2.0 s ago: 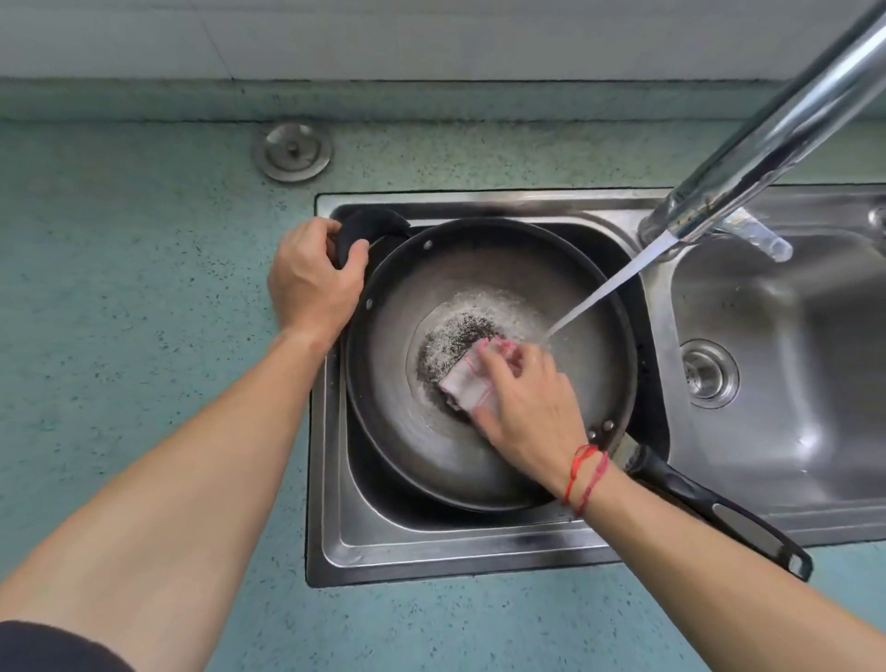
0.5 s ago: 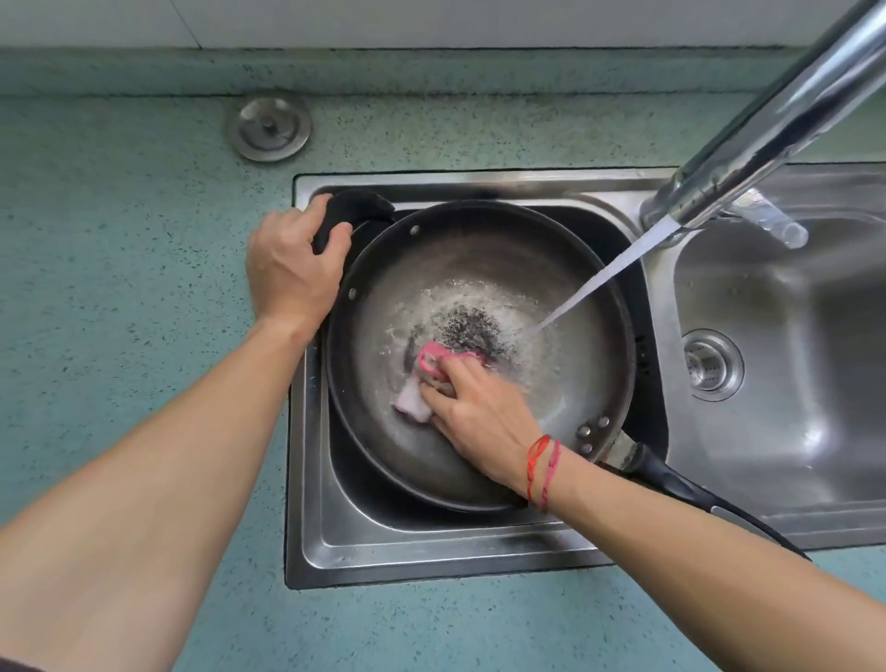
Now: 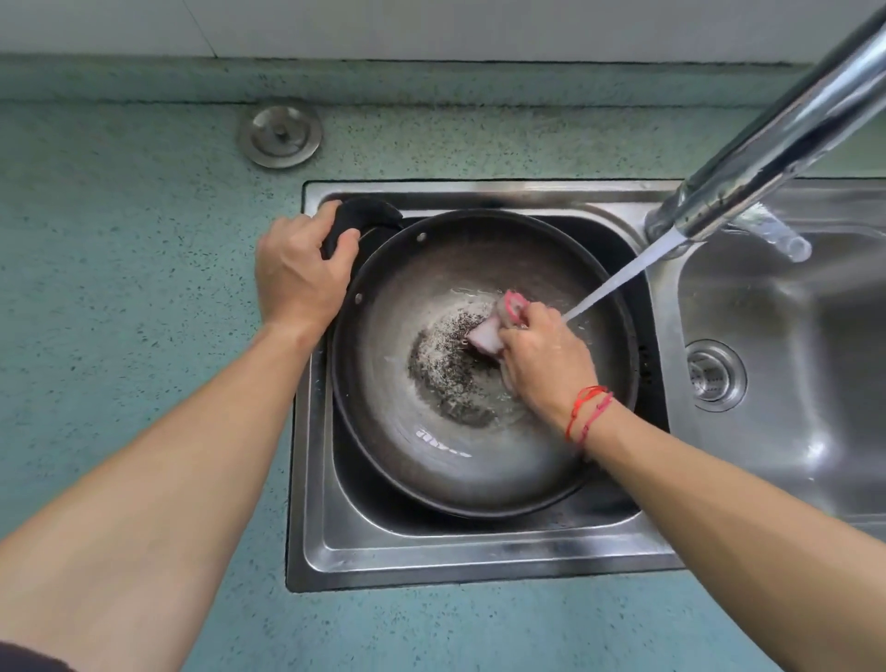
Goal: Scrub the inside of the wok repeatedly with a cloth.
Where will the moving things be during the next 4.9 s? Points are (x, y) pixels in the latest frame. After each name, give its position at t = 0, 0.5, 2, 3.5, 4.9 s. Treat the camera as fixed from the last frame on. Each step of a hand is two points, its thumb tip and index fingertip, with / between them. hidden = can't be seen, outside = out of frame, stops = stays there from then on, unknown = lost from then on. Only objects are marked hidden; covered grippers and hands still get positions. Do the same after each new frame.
pink and white dishcloth: (498, 324) (432, 384) (504, 404) (401, 348) (480, 361)
left hand: (348, 226)/(334, 207) (347, 226)/(334, 204) (348, 228)/(336, 236) (346, 226)/(333, 231) (346, 226)/(330, 247)
right hand: (512, 352)/(514, 337) (443, 400)/(453, 389) (523, 431)/(521, 398) (418, 375)/(398, 354) (480, 381)/(500, 358)

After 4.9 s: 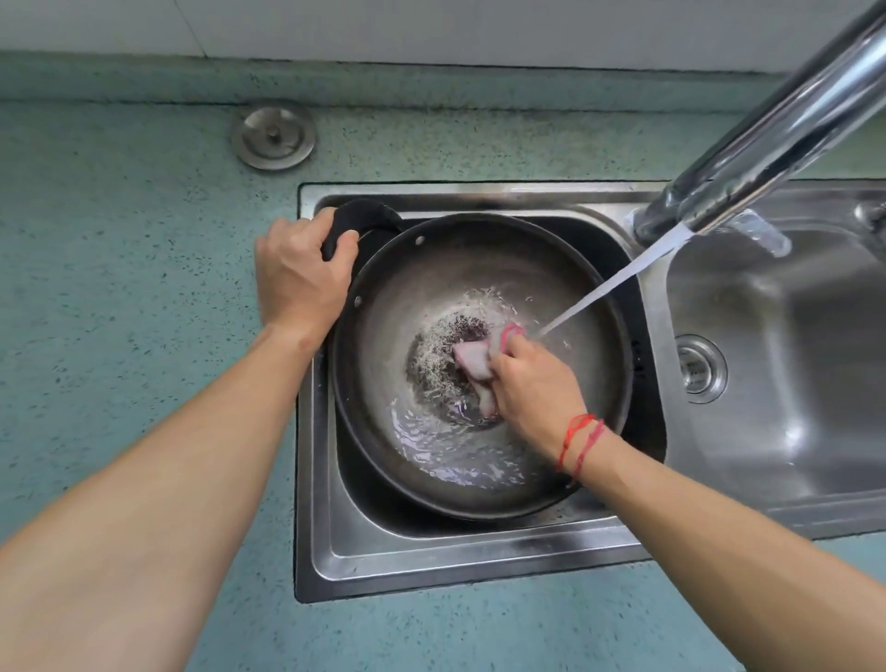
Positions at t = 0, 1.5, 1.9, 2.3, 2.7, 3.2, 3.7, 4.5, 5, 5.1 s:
pink and white dishcloth: (482, 360) (429, 306) (514, 395) (401, 387) (471, 346) (479, 378) (492, 381) (492, 381) (470, 387) (468, 417)
left hand: (346, 228)/(329, 249) (347, 230)/(334, 245) (346, 227)/(332, 239) (348, 228)/(334, 235) (348, 228)/(332, 235) (347, 227)/(330, 222) (346, 231)/(325, 215) (345, 231)/(326, 217) (348, 230)/(336, 234) (347, 230)/(335, 242)
right hand: (481, 380)/(498, 356) (448, 348)/(447, 322) (541, 449)/(547, 431) (411, 417)/(422, 409) (499, 393)/(487, 348) (507, 393)/(506, 370) (652, 328)/(680, 311) (673, 320)/(709, 282) (481, 413)/(474, 375) (485, 430)/(476, 399)

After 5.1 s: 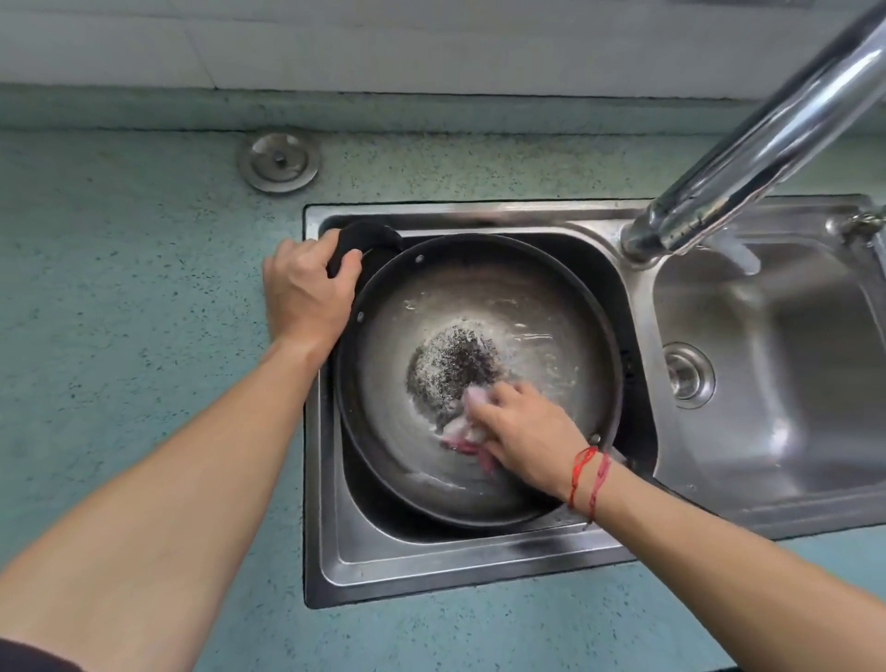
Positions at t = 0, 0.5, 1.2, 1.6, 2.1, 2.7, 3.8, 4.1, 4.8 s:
pink and white dishcloth: (468, 425) (373, 379) (536, 401) (423, 477) (371, 332) (523, 344) (395, 288) (493, 272) (509, 492)
left hand: (351, 248)/(339, 260) (351, 246)/(337, 247) (350, 247)/(337, 260) (348, 245)/(333, 247) (349, 244)/(336, 250) (350, 245)/(343, 262) (354, 246)/(356, 249) (354, 249)/(351, 273) (351, 243)/(345, 249)
right hand: (484, 438)/(475, 408) (395, 394)/(385, 380) (538, 410)/(548, 385) (431, 495)/(426, 477) (368, 344)/(374, 327) (540, 354)/(546, 326) (406, 293)/(406, 287) (510, 280)/(502, 269) (529, 493)/(518, 486)

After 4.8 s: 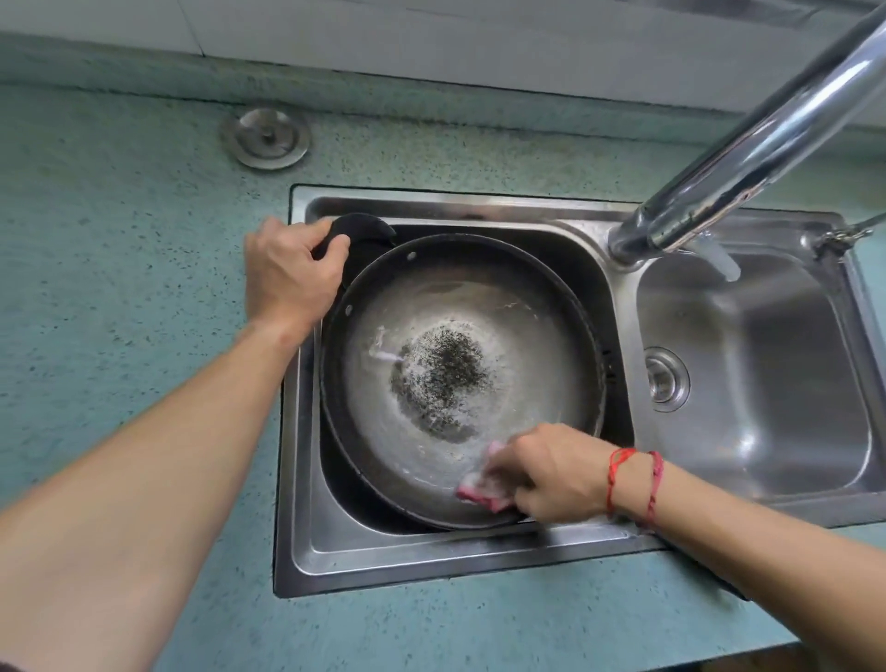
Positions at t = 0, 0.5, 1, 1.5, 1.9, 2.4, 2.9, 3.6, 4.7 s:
pink and white dishcloth: (487, 485) (339, 355) (486, 263) (538, 432) (398, 463) (387, 257) (537, 304) (372, 433) (482, 448)
left hand: (339, 226)/(333, 232) (340, 225)/(333, 222) (341, 230)/(337, 232) (340, 230)/(335, 239) (340, 228)/(335, 225) (342, 229)/(337, 226) (342, 231)/(339, 255) (344, 229)/(340, 251) (340, 230)/(333, 252)
right hand: (508, 486)/(497, 480) (350, 372)/(344, 360) (496, 267)/(492, 255) (542, 429)/(549, 423) (400, 498)/(393, 475) (395, 282)/(396, 257) (550, 319)/(549, 292) (376, 457)/(372, 440) (493, 464)/(483, 462)

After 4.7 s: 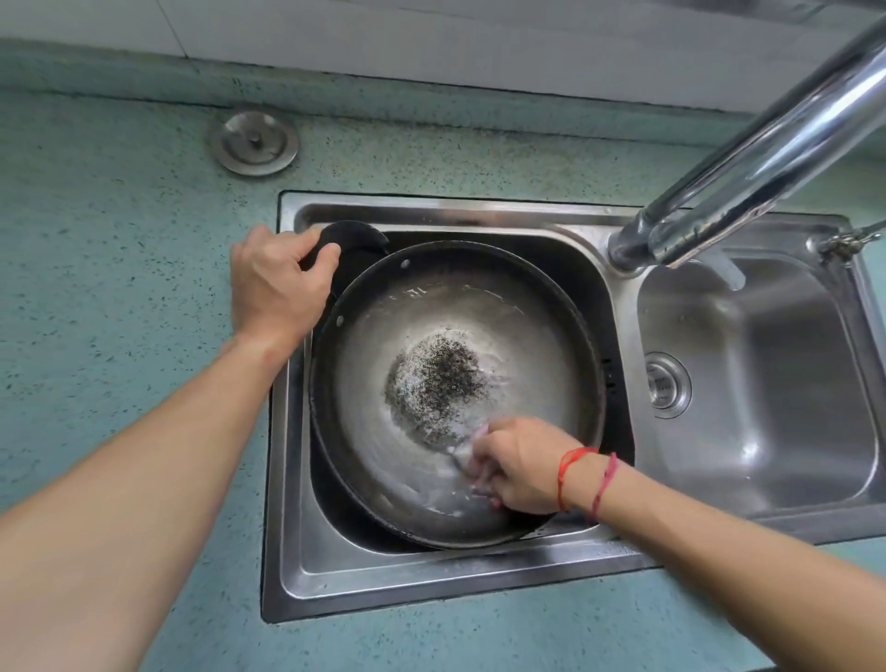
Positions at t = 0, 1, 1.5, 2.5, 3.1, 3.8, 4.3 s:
pink and white dishcloth: (478, 461) (511, 398) (382, 383) (392, 408) (423, 364) (476, 404) (430, 322)
dark metal wok with black handles: (457, 394) (458, 393) (460, 391) (462, 390) (484, 363) (464, 389) (467, 387)
left hand: (329, 239)/(322, 261) (331, 239)/(326, 258) (331, 237)/(329, 250) (331, 238)/(322, 257) (339, 242)/(324, 268) (322, 253)/(305, 281) (321, 253)/(302, 280)
right hand: (490, 478)/(480, 475) (526, 437)/(525, 413) (399, 397)/(395, 365) (414, 434)/(411, 402) (434, 368)/(424, 367) (489, 423)/(489, 399) (456, 330)/(449, 298)

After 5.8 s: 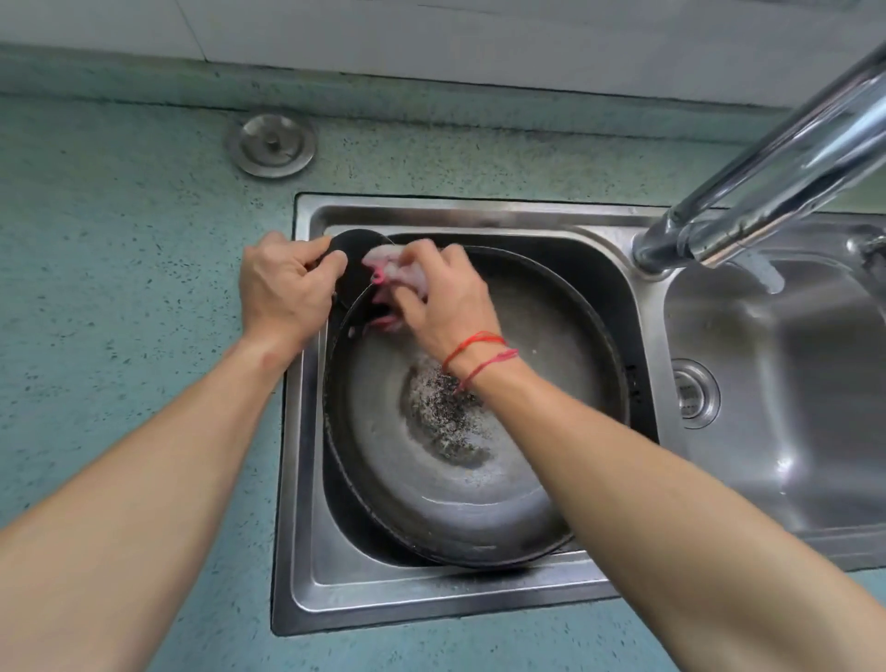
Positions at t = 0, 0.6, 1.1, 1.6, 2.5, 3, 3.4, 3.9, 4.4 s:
pink and white dishcloth: (393, 278) (576, 378) (428, 502) (453, 308) (384, 401) (514, 362) (435, 451) (472, 350) (441, 385)
left hand: (339, 245)/(337, 246) (336, 249)/(331, 269) (334, 247)/(334, 263) (335, 248)/(332, 267) (334, 248)/(328, 276) (334, 248)/(326, 275) (333, 247)/(326, 278) (334, 246)/(326, 273) (334, 249)/(327, 280)
right hand: (393, 287)/(403, 268) (577, 389)/(585, 368) (436, 500)/(419, 489) (458, 327)/(461, 307) (401, 420)/(384, 409) (519, 380)/(519, 365) (449, 465)/(448, 459) (480, 373)/(473, 358) (444, 392)/(438, 398)

